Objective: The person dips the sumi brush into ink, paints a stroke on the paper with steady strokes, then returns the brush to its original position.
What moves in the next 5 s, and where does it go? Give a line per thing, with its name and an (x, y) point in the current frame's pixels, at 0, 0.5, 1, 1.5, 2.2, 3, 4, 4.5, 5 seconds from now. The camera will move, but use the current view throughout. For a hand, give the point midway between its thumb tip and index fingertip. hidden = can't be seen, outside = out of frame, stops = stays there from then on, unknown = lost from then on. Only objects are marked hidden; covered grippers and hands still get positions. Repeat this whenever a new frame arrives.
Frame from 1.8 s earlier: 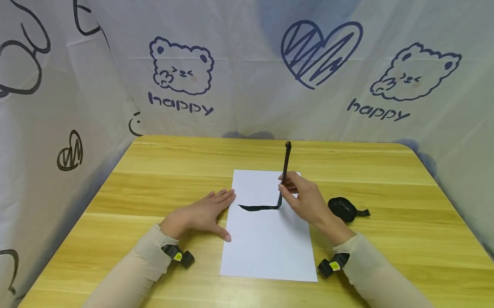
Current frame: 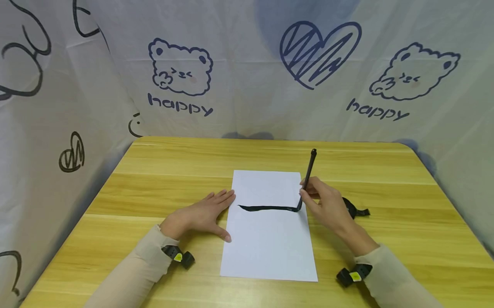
black sumi brush: (306, 180) (308, 181) (309, 181) (315, 178) (343, 171) (372, 189) (361, 226) (367, 236) (373, 241)
right hand: (296, 187) (298, 189) (299, 188) (305, 185) (329, 179) (346, 186) (353, 218) (361, 230) (366, 235)

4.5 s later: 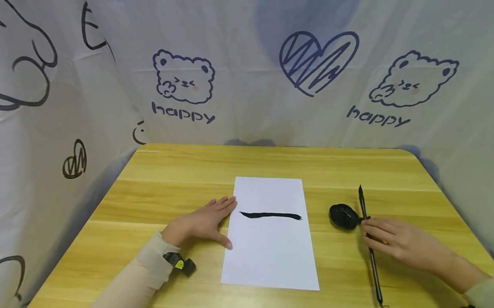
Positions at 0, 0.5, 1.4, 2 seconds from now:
black sumi brush: (369, 242) (375, 247) (373, 253) hidden
right hand: (362, 236) (368, 241) (364, 247) unknown

